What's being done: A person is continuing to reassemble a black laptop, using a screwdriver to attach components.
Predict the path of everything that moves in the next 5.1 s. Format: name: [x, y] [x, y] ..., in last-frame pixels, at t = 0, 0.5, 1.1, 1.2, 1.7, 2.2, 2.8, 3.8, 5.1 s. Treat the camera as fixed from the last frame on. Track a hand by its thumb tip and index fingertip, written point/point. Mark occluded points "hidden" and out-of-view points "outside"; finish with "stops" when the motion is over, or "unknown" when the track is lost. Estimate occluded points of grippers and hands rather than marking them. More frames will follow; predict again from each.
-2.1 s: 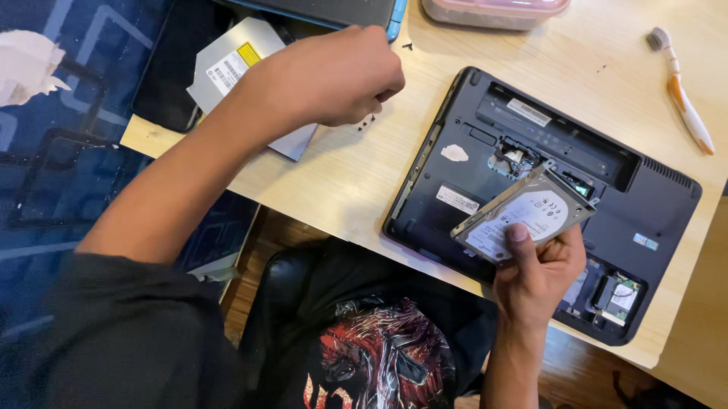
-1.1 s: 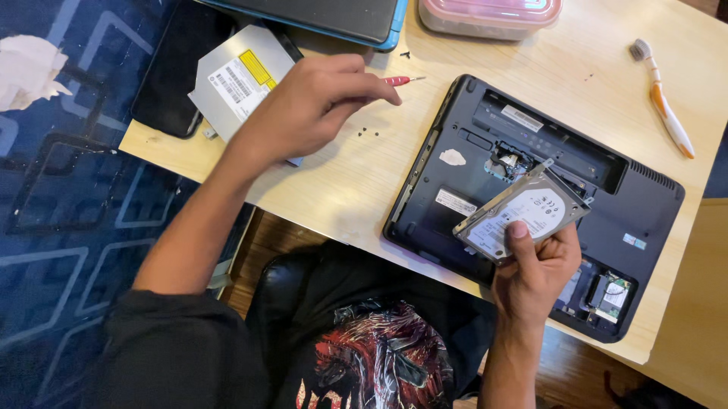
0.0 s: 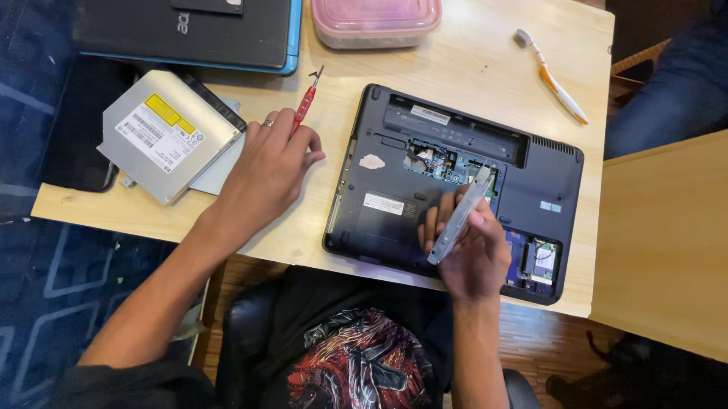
silver hard drive in metal caddy: [460, 216] [473, 238] [478, 237] [477, 235] [467, 236] [456, 223] [452, 226] [471, 219] [485, 213]
red precision screwdriver: [304, 106] [446, 127] [472, 113] [476, 112] [468, 114] [455, 114] [450, 127] [460, 126] [486, 102]
left hand: [321, 154]/[310, 149] [457, 202]/[459, 200] [486, 187]/[493, 182] [486, 185]/[494, 178] [475, 176]/[483, 174] [454, 188]/[452, 180] [452, 192]/[456, 179] [479, 178]/[478, 164] [494, 115]/[503, 92]
right hand: [473, 213]/[458, 200] [486, 210]/[454, 220] [484, 203]/[458, 220] [482, 202]/[450, 215] [480, 198]/[449, 204] [469, 203]/[450, 198] [464, 206]/[439, 185] [476, 193]/[456, 197] [483, 198]/[459, 191]

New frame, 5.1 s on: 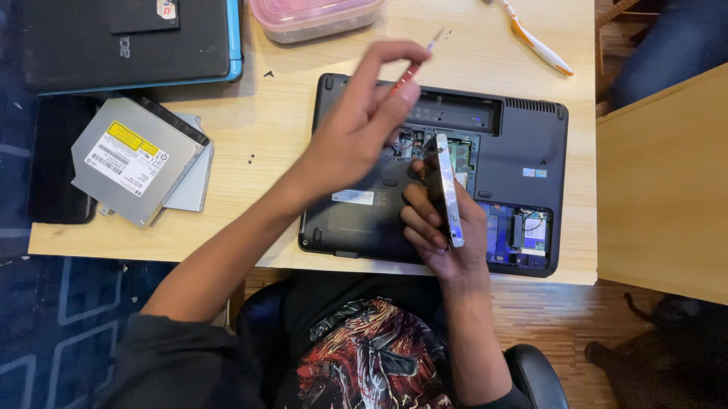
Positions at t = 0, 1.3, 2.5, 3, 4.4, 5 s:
silver hard drive in metal caddy: [447, 191] [436, 201] [427, 208] [430, 207] [436, 209] [437, 212]
left hand: [415, 88]/[428, 61] [390, 154]/[393, 148] [354, 183]/[394, 173] [394, 169]/[410, 166] [385, 169]/[385, 180] [404, 164]/[403, 167]
right hand: [443, 175]/[417, 172] [441, 173]/[411, 172] [431, 176]/[428, 193] [431, 179]/[426, 186] [441, 181]/[432, 189] [444, 180]/[436, 191]

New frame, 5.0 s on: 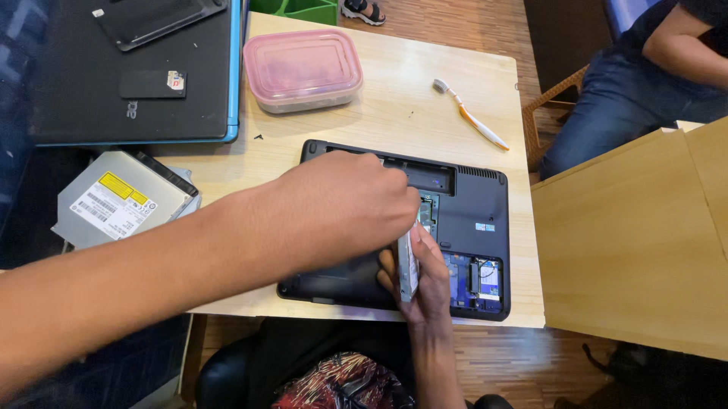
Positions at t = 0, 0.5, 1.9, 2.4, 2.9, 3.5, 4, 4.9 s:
silver hard drive in metal caddy: [406, 259] [399, 252] [407, 256] [414, 257] [420, 247] [415, 248] stops
left hand: [378, 217]/[377, 220] [344, 227]/[341, 235] [358, 225]/[353, 231] [374, 226]/[358, 232] [198, 217]/[195, 216] [199, 228]/[206, 221] [201, 221]/[211, 215] [193, 226]/[202, 220]
right hand: [411, 231]/[405, 241] [402, 233]/[392, 222] [411, 236]/[403, 235] [419, 236]/[407, 235] [436, 229]/[409, 217] [430, 230]/[406, 218] stops

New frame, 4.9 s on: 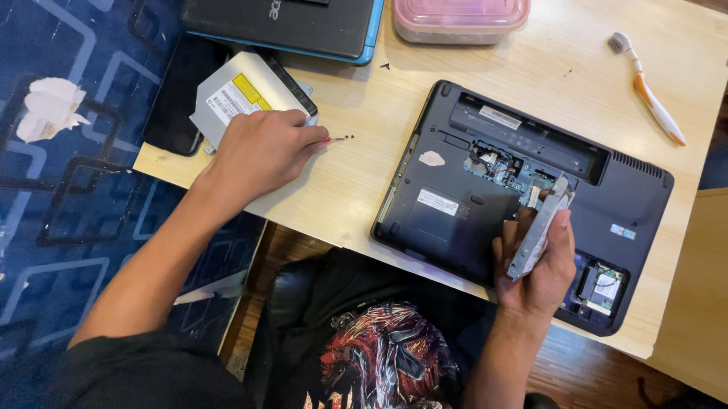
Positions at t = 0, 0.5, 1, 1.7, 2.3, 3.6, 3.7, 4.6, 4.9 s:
silver hard drive in metal caddy: [538, 229] [540, 230] [540, 230] [550, 231] [549, 232] [547, 240] [547, 241] [540, 231] [538, 229]
red precision screwdriver: [325, 140] [346, 135] [349, 138] [506, 251] [505, 268] [492, 247] [491, 247] [479, 222] [478, 221]
tiny black screw: [346, 137] [381, 127] [382, 127] [566, 249] [554, 278] [551, 243] [550, 243] hidden hidden
left hand: [314, 145]/[321, 140] [340, 142]/[346, 135] [347, 146]/[346, 139] [529, 274]/[533, 260] [519, 268]/[537, 272] [516, 269]/[515, 260] [512, 269]/[513, 261] [494, 252]/[493, 248] [486, 252]/[487, 248]
right hand: [567, 213]/[540, 192] [570, 212]/[543, 194] [569, 212]/[542, 191] [580, 219]/[550, 195] [575, 217]/[553, 221] [570, 229]/[557, 216] [573, 229]/[557, 213] [490, 260]/[557, 198] [483, 260]/[557, 194]

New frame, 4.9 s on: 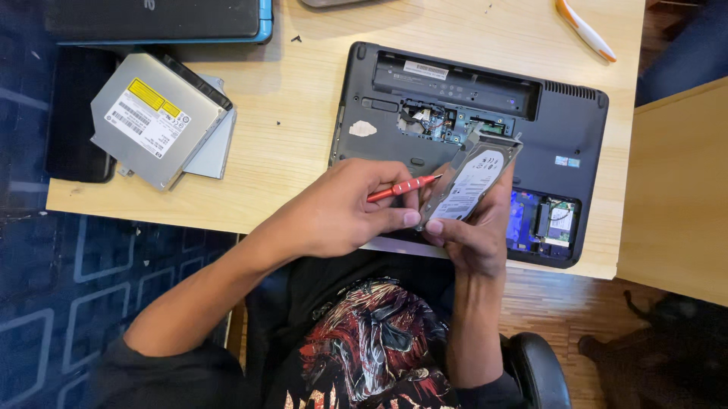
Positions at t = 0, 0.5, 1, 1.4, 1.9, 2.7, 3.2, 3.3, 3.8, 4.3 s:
silver hard drive in metal caddy: [471, 182] [467, 184] [464, 187] [465, 179] [466, 164] [469, 168] [462, 173] [469, 172] [481, 172] [481, 173]
red precision screwdriver: [404, 187] [403, 187] [402, 184] [396, 177] [407, 150] [382, 201] [390, 208] [400, 209] [403, 208] [411, 212]
tiny black screw: hidden hidden hidden hidden hidden [432, 207] [415, 211] [421, 209] [432, 208] [430, 210]
left hand: [418, 218]/[418, 213] [423, 220]/[423, 216] [421, 224]/[419, 219] [412, 206]/[417, 207] [404, 164]/[422, 152] [399, 211]/[404, 207] [392, 212]/[367, 218] [391, 216]/[378, 213] [410, 214]/[362, 228] [408, 210]/[356, 235]
right hand: [423, 225]/[484, 141] [427, 231]/[480, 142] [430, 230]/[476, 145] [423, 219]/[480, 143] [437, 209]/[469, 145] [452, 199]/[467, 150] [428, 198]/[471, 147] [438, 198]/[479, 145] [453, 197]/[484, 145] [450, 199]/[488, 147]

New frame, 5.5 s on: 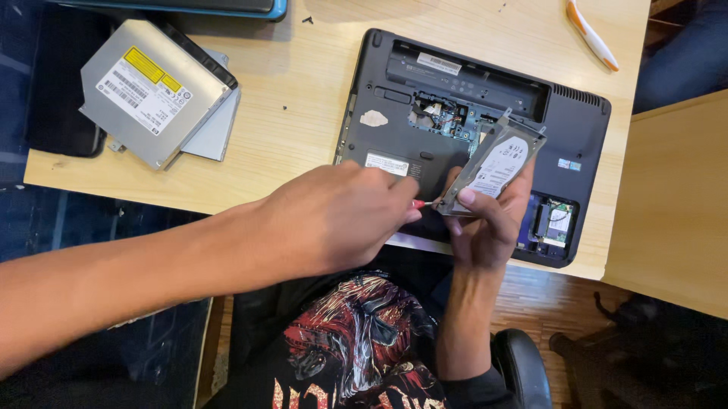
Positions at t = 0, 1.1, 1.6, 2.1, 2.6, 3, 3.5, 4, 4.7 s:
silver hard drive in metal caddy: [493, 166] [498, 165] [494, 166] [502, 163] [497, 164] [503, 168] [514, 174] [521, 177] [511, 180]
red precision screwdriver: [416, 204] [438, 207] [430, 204] [439, 199] [423, 201] [444, 207] [434, 217] [475, 217] [439, 208]
tiny black screw: [440, 201] [451, 205] [442, 202] [454, 197] [443, 200] [455, 204] [473, 217] [482, 218] [448, 206]
left hand: [413, 217]/[389, 208] [436, 206]/[379, 233] [388, 209]/[390, 200] [431, 201]/[373, 226] [420, 207]/[383, 220] [417, 207]/[428, 188] [449, 220]/[425, 228] [460, 218]/[452, 231] [384, 221]/[399, 223]
right hand: [462, 192]/[499, 142] [475, 192]/[497, 150] [462, 188]/[496, 140] [479, 187]/[505, 141] [466, 189]/[505, 135] [476, 192]/[504, 139] [501, 200]/[525, 145] [508, 202]/[526, 150] [471, 199]/[538, 146]

